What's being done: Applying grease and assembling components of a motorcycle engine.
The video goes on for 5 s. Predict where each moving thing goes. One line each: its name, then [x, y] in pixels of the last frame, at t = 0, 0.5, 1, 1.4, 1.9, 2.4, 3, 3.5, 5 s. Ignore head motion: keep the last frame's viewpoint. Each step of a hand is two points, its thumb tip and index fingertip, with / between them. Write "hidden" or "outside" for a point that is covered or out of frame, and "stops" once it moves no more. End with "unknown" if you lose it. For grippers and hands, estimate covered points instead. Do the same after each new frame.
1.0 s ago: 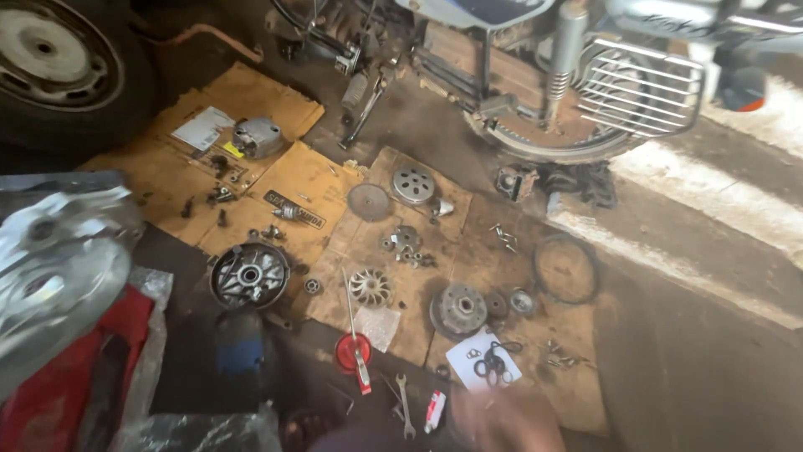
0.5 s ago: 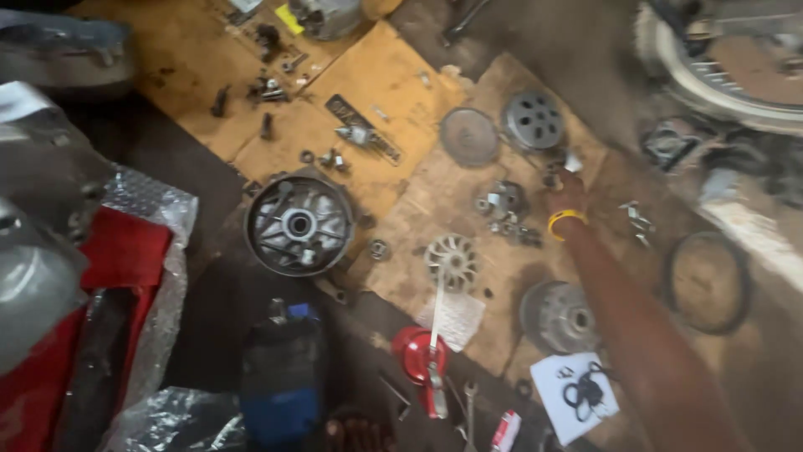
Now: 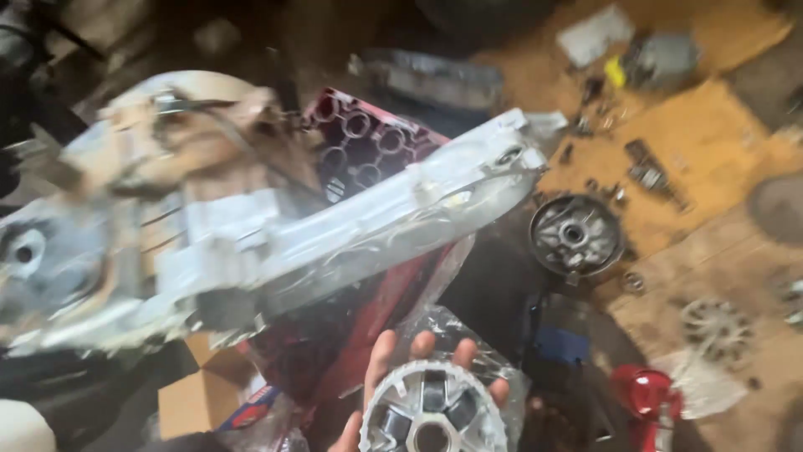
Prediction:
round metal variator pulley: [433, 421] outside hidden hidden hidden hidden hidden hidden outside
left hand: [341, 438]/[375, 345] outside outside outside outside outside outside outside outside
right hand: [661, 254]/[654, 241] outside unknown

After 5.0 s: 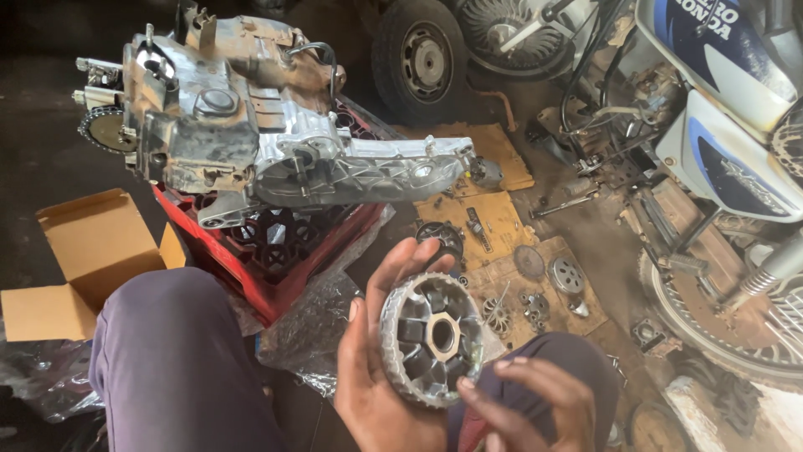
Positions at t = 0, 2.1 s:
round metal variator pulley: [433, 339] [523, 382]
left hand: [354, 307]/[410, 249] [453, 304]/[516, 282]

